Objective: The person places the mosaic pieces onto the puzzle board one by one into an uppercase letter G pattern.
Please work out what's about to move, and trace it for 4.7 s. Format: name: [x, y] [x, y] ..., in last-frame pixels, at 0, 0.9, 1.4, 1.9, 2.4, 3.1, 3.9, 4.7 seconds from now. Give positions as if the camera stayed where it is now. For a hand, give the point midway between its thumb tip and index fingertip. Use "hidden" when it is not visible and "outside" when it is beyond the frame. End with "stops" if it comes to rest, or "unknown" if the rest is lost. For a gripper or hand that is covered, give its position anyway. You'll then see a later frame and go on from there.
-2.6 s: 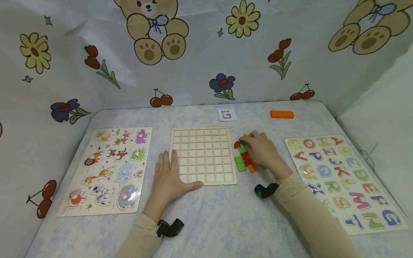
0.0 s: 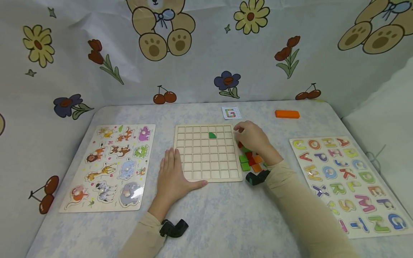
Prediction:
orange square tile: hidden [245, 131] [208, 133] [204, 134] stops
light green square tile: [247, 149] [247, 149] [247, 149] [247, 149] [247, 148] [247, 148] [220, 135] [197, 135]
right hand: [237, 133] [247, 132] [210, 133] [206, 135] [219, 136] [251, 149] [223, 136] [199, 137]

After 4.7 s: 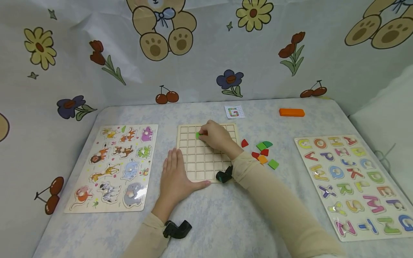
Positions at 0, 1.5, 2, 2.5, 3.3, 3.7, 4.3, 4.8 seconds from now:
dark green quarter-circle tile: [268, 144] [268, 144] [256, 134] [215, 131] [191, 136] stops
right hand: [201, 137] [270, 145] [258, 135] [215, 132] [192, 137] [199, 138] [253, 141] [264, 148]

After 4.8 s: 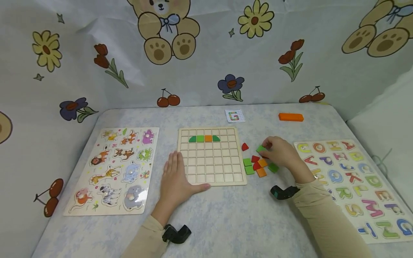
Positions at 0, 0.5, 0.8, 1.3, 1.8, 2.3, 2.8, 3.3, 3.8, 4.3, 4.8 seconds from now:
light green square tile: [261, 150] [245, 141] [227, 140] [196, 144] [192, 145] stops
orange square tile: [263, 163] [263, 163] [263, 163] [263, 163] [263, 163] [263, 163] [263, 163] [263, 163] [263, 163] [254, 153] [212, 149]
right hand: [265, 151] [249, 141] [229, 140] [199, 145] [194, 146] [197, 150] [228, 152] [264, 163] [268, 165] [256, 155] [215, 151]

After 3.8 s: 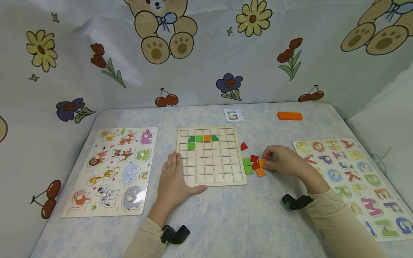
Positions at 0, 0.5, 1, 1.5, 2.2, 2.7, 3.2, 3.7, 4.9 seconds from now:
orange square tile: [262, 163] [252, 153] [211, 149] [192, 152] stops
light green square tile: [247, 162] [247, 162] [247, 162] [247, 162] [247, 162] [247, 162] [247, 162] [249, 158] [192, 159]
right hand: [267, 165] [255, 155] [214, 150] [195, 153] [206, 159] [247, 161] [250, 163] [252, 160] [195, 160]

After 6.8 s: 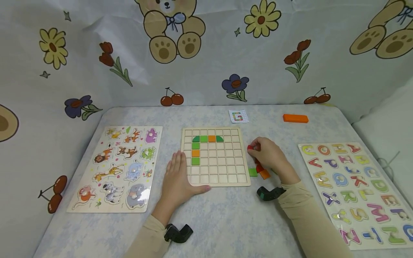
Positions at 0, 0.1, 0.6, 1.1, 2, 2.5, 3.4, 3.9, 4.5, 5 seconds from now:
red quarter-circle tile: [250, 148] [250, 148] [231, 151] [200, 167] [195, 169] stops
light green square tile: [253, 172] [253, 172] [253, 172] [253, 172] [253, 172] [253, 172] [253, 171] [252, 165] [219, 166] [204, 168]
right hand: [253, 151] [254, 150] [233, 152] [202, 169] [199, 173] [223, 165] [255, 173] [256, 167] [221, 168] [206, 169]

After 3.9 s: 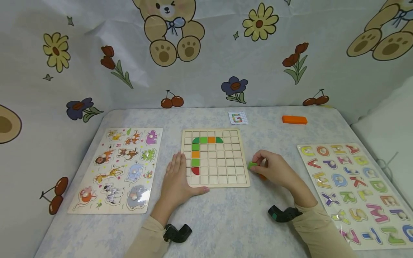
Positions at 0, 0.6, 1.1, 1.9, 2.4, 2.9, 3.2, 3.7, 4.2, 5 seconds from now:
light green square tile: [252, 166] [219, 167] [204, 169] stops
orange square tile: [264, 175] [264, 175] [264, 175] [264, 175] [264, 175] [266, 175] [265, 175] [259, 169] [219, 168] [213, 170]
right hand: [255, 167] [221, 168] [206, 170] [220, 174] [260, 174] [267, 177] [267, 176] [259, 173] [219, 172] [215, 175]

